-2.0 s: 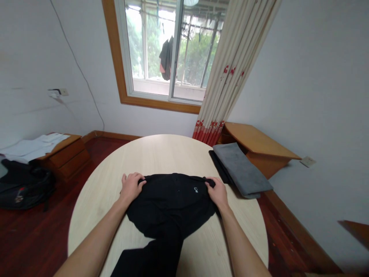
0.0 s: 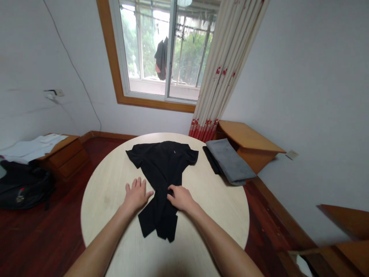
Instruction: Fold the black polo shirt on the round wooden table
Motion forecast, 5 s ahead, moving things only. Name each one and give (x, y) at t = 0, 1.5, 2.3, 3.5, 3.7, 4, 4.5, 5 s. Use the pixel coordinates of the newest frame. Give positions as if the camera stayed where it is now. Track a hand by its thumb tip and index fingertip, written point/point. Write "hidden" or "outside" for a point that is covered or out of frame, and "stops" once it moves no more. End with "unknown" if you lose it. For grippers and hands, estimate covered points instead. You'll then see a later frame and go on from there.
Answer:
black polo shirt: (163, 181) (164, 190) (164, 202) (165, 199) stops
left hand: (152, 190)/(147, 180) (132, 209)/(133, 211) (111, 228)/(101, 237) (135, 166)/(137, 160) (133, 164)/(133, 160) (133, 161)/(131, 159) (144, 153)/(142, 155) (127, 152)/(124, 147)
right hand: (167, 195)/(167, 192) (213, 202)/(211, 199) (231, 235)/(225, 226) (195, 168)/(195, 163) (195, 170)/(197, 165) (190, 172)/(196, 166) (193, 171)/(196, 168) (194, 171)/(196, 169)

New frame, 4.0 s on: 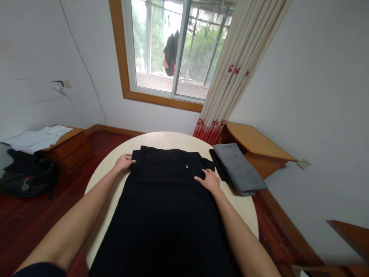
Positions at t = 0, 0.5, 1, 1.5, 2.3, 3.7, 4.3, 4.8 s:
black polo shirt: (167, 203) (167, 202) (167, 202) (171, 207) (169, 219) (168, 218) (170, 206) (167, 206)
left hand: (136, 161)/(134, 158) (148, 153)/(146, 155) (131, 151)/(128, 145) (157, 176)/(158, 172) (156, 164)/(156, 162) (150, 168)/(150, 169) (157, 161)/(154, 155) (137, 169)/(131, 164)
right hand: (196, 176)/(202, 170) (198, 176)/(201, 172) (200, 176)/(202, 173) (203, 176)/(205, 172) (196, 168)/(195, 168) (210, 174)/(206, 171) (196, 167)/(200, 162) (203, 177)/(211, 175)

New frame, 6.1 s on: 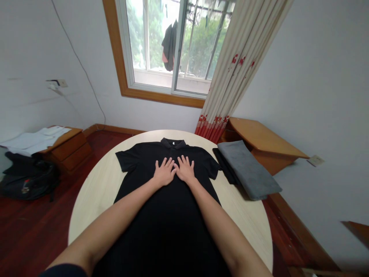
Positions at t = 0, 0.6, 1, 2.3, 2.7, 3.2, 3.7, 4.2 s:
left hand: (174, 168)/(172, 160) (165, 215)/(165, 197) (141, 214)/(142, 196) (130, 158)/(124, 149) (130, 152)/(128, 146) (151, 156)/(148, 150) (153, 150)/(148, 144) (161, 169)/(154, 160)
right hand: (176, 163)/(180, 157) (179, 199)/(181, 186) (204, 206)/(205, 194) (188, 184)/(187, 178) stops

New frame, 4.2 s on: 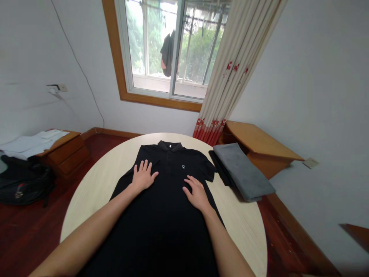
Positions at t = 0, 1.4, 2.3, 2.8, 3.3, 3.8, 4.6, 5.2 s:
black polo shirt: (165, 199) (163, 198) (164, 196) (164, 194) (164, 194) (166, 201) (170, 187) (170, 191)
right hand: (184, 188)/(183, 180) (184, 173)/(186, 164) (182, 160)/(184, 159) (188, 156)/(194, 152) (194, 157)/(197, 152) (178, 176)/(183, 168) (183, 162)/(187, 157) (204, 188)/(207, 179)

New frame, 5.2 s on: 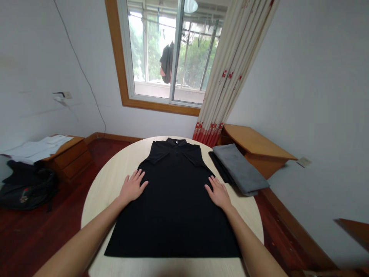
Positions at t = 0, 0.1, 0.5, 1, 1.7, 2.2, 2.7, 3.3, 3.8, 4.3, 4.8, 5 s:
black polo shirt: (175, 189) (175, 189) (173, 189) (173, 190) (175, 188) (175, 188) (177, 190) (185, 190) (185, 189) stops
left hand: (147, 181)/(145, 172) (144, 181)/(142, 172) (149, 171)/(147, 165) (151, 173)/(149, 166) (172, 196)/(171, 184) (138, 203)/(132, 191) (143, 202)/(143, 197) (178, 203)/(172, 210) (165, 156)/(161, 154) (166, 151)/(163, 151) (173, 156)/(170, 156) (174, 163)/(171, 157)
right hand: (206, 185)/(208, 177) (208, 185)/(211, 178) (201, 174)/(204, 169) (200, 173)/(203, 167) (182, 186)/(184, 177) (208, 194)/(210, 188) (208, 195)/(209, 188) (186, 196)/(184, 190) (168, 201)/(166, 194) (169, 210)/(164, 206) (169, 221)/(162, 218) (168, 222)/(163, 220)

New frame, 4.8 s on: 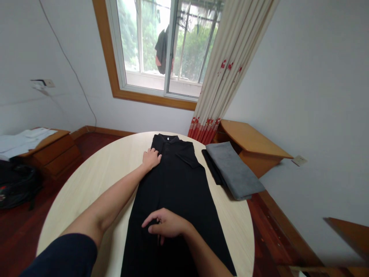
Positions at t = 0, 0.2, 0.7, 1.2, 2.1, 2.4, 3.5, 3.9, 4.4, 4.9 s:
left hand: (161, 155)/(159, 154) (162, 163)/(160, 156) (152, 215)/(156, 197) (129, 270)/(128, 256) (137, 257)/(145, 236) outside/(156, 245) (168, 215)/(171, 192) (167, 213)/(170, 191) (166, 213)/(170, 196) (162, 217)/(168, 202)
right hand: (148, 233)/(140, 229) (147, 234)/(141, 232) (150, 265)/(142, 259) (167, 198)/(168, 195) (168, 198)/(168, 195) (169, 204)/(167, 202) (148, 147)/(153, 141) (148, 142)/(153, 137) (189, 185)/(192, 177) (205, 219)/(207, 213)

